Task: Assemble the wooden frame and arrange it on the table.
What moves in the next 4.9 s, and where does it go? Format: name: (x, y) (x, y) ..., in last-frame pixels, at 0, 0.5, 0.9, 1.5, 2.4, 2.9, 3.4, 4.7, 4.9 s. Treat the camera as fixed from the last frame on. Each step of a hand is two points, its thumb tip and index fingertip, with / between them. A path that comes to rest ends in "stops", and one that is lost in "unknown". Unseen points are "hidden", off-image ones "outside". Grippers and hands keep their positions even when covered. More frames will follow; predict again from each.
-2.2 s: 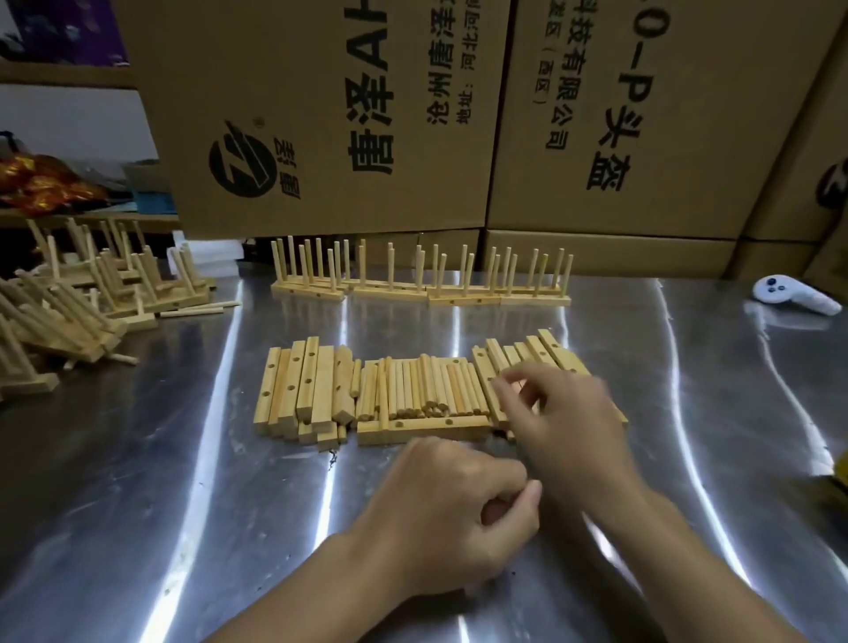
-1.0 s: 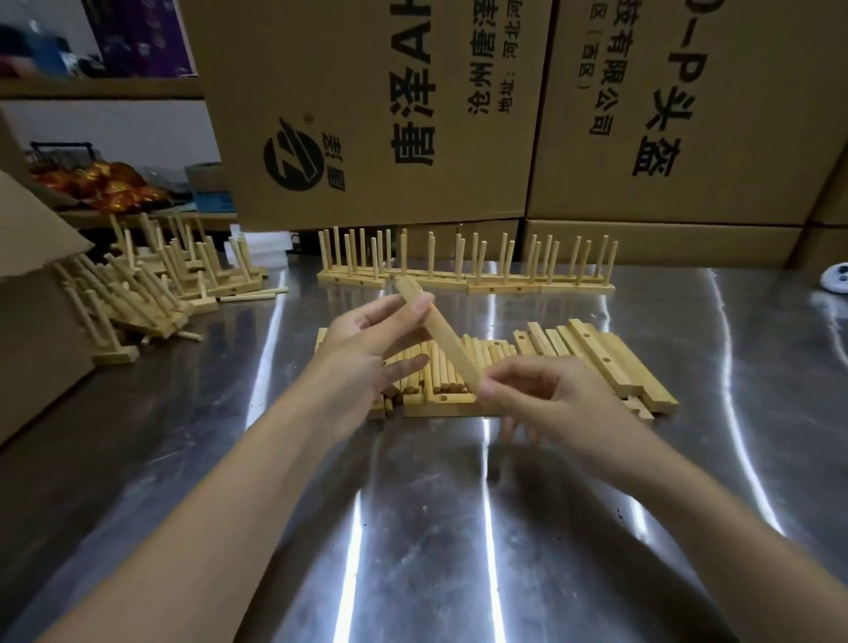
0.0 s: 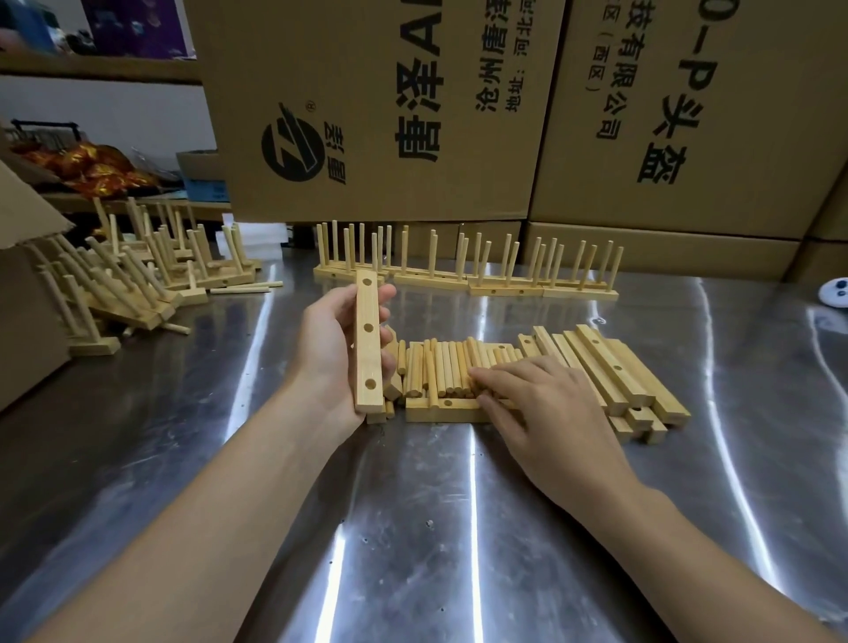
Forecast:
wooden bar with three holes: (368, 338) (389, 355) (395, 353) (449, 388) (459, 390) (461, 385) (462, 379) (474, 391) (471, 378)
round wooden dowel: hidden (501, 326) (499, 320) (531, 353) (544, 349) (547, 355) (541, 351) (550, 376) (547, 363)
left hand: (371, 290)/(402, 292) (392, 272)/(430, 305) (446, 316)/(433, 295) (460, 316)/(505, 348) (482, 316)/(529, 329) (486, 319)/(527, 319) (503, 329)/(536, 313) (514, 348)/(526, 318) (501, 332)/(520, 300)
right hand: (483, 395)/(470, 368) (553, 337)/(546, 319) (547, 332)/(542, 310) (511, 351)/(504, 338) (524, 343)/(529, 359) (518, 345)/(526, 376) (542, 340)/(531, 383) (546, 366)/(535, 388) (535, 343)/(515, 378)

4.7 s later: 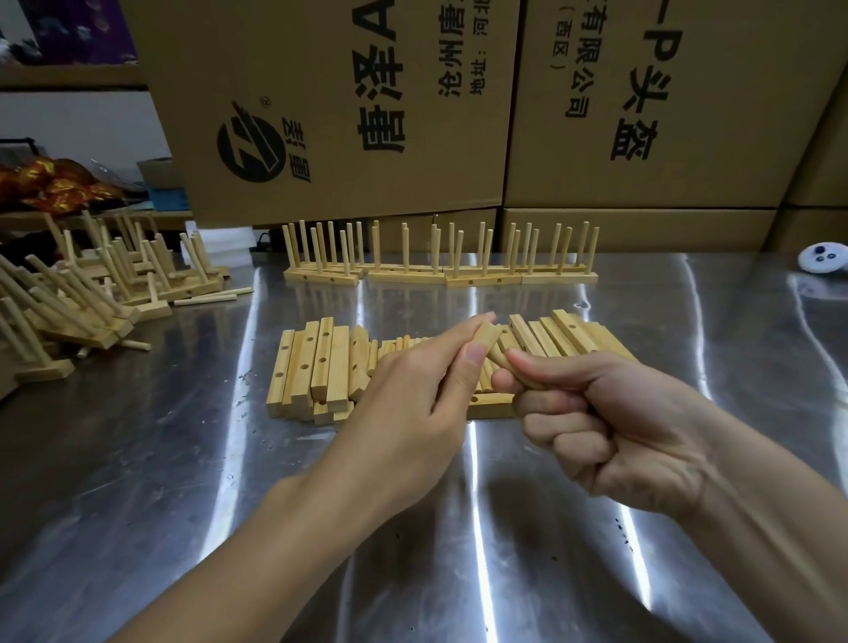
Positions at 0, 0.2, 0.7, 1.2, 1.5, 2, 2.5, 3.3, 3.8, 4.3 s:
wooden bar with three holes: (450, 387) (446, 373) (445, 383) (446, 389) (452, 393) (369, 370) (375, 381) (376, 374) (381, 374) (391, 382)
round wooden dowel: (513, 369) (512, 355) (497, 362) (495, 364) (493, 372) (408, 278) (375, 281) (381, 272) (393, 271) (428, 283)
round wooden dowel: hidden hidden hidden hidden hidden hidden hidden (456, 322) (466, 321) (459, 361)
left hand: (476, 341)/(491, 308) (461, 326)/(482, 289) (462, 343)/(482, 310) (463, 346)/(478, 381) (468, 355)/(487, 390) (355, 307)/(393, 321) (373, 331)/(405, 323) (406, 320)/(402, 322) (413, 323)/(417, 312) (426, 321)/(425, 318)
right hand: (509, 359)/(498, 383) (498, 335)/(479, 373) (494, 347)/(481, 391) (486, 360)/(477, 398) (490, 364)/(479, 400) (549, 288)/(527, 321) (457, 398)/(453, 377) (517, 324)/(513, 308) (521, 328)/(528, 291) (463, 374)/(452, 359)

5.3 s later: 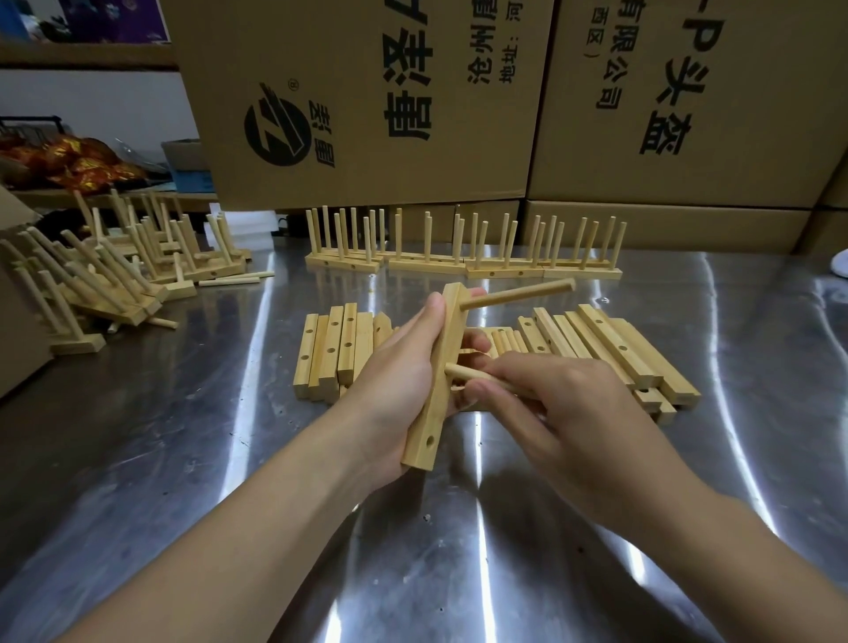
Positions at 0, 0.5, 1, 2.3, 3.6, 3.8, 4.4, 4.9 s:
wooden bar with three holes: (437, 374) (443, 374) (451, 380) (356, 344) (358, 349) (357, 348) (366, 353) (373, 353)
round wooden dowel: (518, 293) (533, 295) (543, 322) (371, 260) (377, 266) (375, 266) (362, 259) (355, 255)
round wooden dowel: (490, 382) (498, 384) (482, 385) (403, 308) (404, 315) (402, 313) (392, 302) (385, 291)
round wooden dowel: hidden hidden hidden hidden hidden hidden (443, 345) (423, 360)
left hand: (438, 291)/(492, 292) (442, 288)/(502, 291) (452, 289)/(507, 299) (304, 288)/(357, 301) (316, 291)/(364, 308) (315, 291)/(363, 308) (330, 293)/(373, 317) (349, 296)/(386, 311)
right hand: (473, 377)/(464, 395) (478, 373)/(468, 405) (482, 379)/(467, 429) (489, 395)/(491, 336) (452, 418)/(425, 398) (454, 415)/(436, 400) (492, 358)/(489, 349) (480, 363)/(482, 356)

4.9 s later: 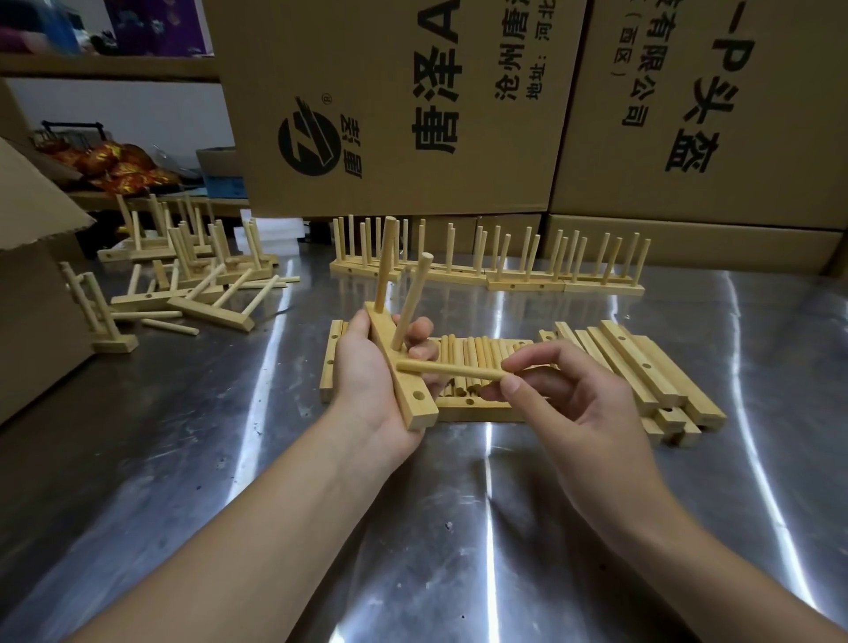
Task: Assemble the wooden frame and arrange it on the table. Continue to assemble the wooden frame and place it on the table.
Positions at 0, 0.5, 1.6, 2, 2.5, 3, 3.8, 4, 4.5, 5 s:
wooden bar with three holes: (399, 361) (389, 364) (417, 361) (427, 364) (445, 370) (446, 368) (468, 311) (507, 276) (440, 282) (445, 279)
round wooden dowel: (386, 265) (367, 275) (465, 274) (499, 288) (528, 297) (519, 290) (439, 230) (448, 216) (405, 251) (414, 248)
round wooden dowel: (412, 301) (396, 305) (476, 333) (497, 359) (515, 378) (514, 368) (494, 261) (511, 224) (439, 253) (445, 252)
round wooden dowel: (450, 370) (440, 380) (476, 421) (477, 436) (494, 450) (509, 434) (545, 277) (569, 221) (467, 253) (473, 255)
left hand: (378, 305)/(413, 321) (366, 314)/(402, 320) (408, 285)/(445, 322) (427, 279)/(463, 324) (448, 272)/(481, 326) (436, 278)/(473, 330) (406, 286)/(449, 285) (464, 320)/(477, 347) (568, 389)/(551, 414) (557, 402)/(559, 429)
right hand: (506, 375)/(508, 369) (488, 394)/(499, 377) (471, 423)/(457, 411) (462, 435)/(455, 434) (475, 450)/(464, 479) (466, 437)/(462, 453) (538, 362)/(526, 355) (574, 299)/(570, 289) (473, 287)/(480, 288) (486, 289)/(489, 291)

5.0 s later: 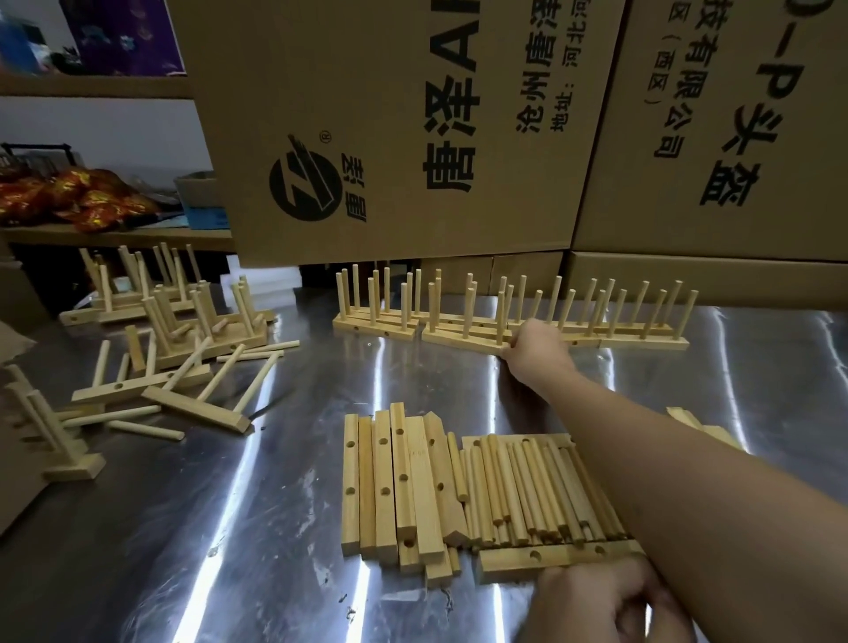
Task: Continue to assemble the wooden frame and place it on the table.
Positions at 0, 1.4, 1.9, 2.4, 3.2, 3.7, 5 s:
wooden bar with three holes: (384, 481) hidden (387, 460) (405, 424) (435, 498) (408, 490) (437, 502)
left hand: (676, 601)/(675, 631) (466, 481)/(459, 458) (401, 462)/(388, 440) (393, 414)/(375, 387) (422, 429)/(449, 427) (386, 430)/(431, 419) (460, 439)/(467, 440)
right hand: (514, 348)/(517, 350) (628, 580)/outside (626, 591)/outside (618, 596)/outside (626, 569)/(629, 548) (607, 572)/(594, 488) (684, 523)/(672, 496)

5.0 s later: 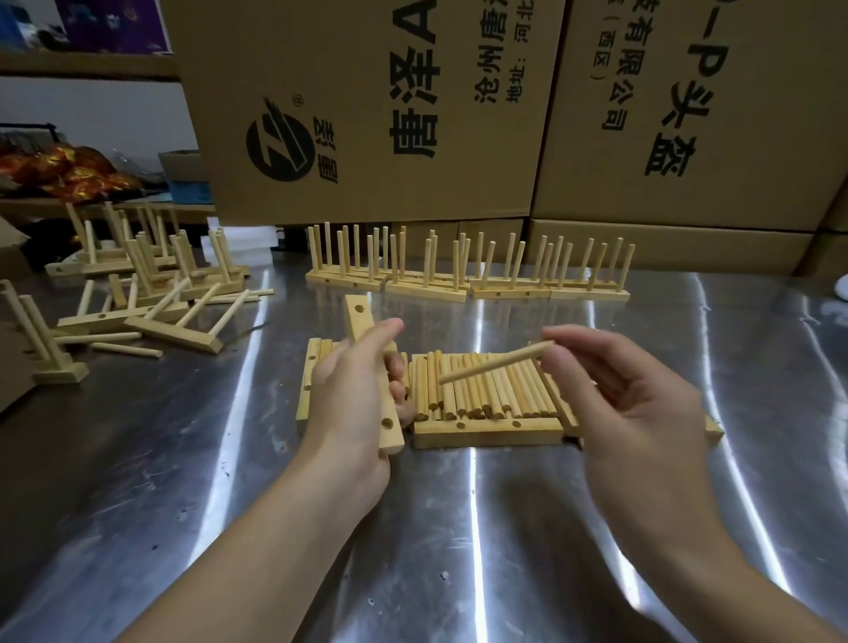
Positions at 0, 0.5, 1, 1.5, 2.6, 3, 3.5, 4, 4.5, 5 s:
wooden bar with three holes: (374, 371) (411, 375) (408, 366) (471, 411) (491, 395) (489, 409) (491, 404) (390, 365) (368, 352) (394, 370)
round wooden dowel: (496, 362) (520, 343) (521, 352) (540, 363) (548, 370) (539, 378) (559, 393) (432, 280) (405, 257) (420, 273)
round wooden dowel: hidden hidden hidden hidden hidden hidden hidden hidden (443, 401) (494, 351)
left hand: (395, 323)/(405, 332) (458, 350)/(458, 342) (464, 355)/(456, 328) (476, 338)/(525, 352) (513, 366)/(539, 320) (519, 377)/(559, 346) (513, 377)/(535, 330) (374, 308)/(402, 306) (346, 296)/(380, 283) (423, 350)/(416, 313)
right hand: (555, 356)/(547, 337) (568, 355)/(577, 320) (546, 370)/(546, 346) (548, 354)/(534, 374) (547, 370)/(564, 421) (536, 372)/(554, 432) (543, 352)/(533, 407) (506, 419)/(504, 373) (470, 436)/(448, 419) (537, 371)/(531, 342)

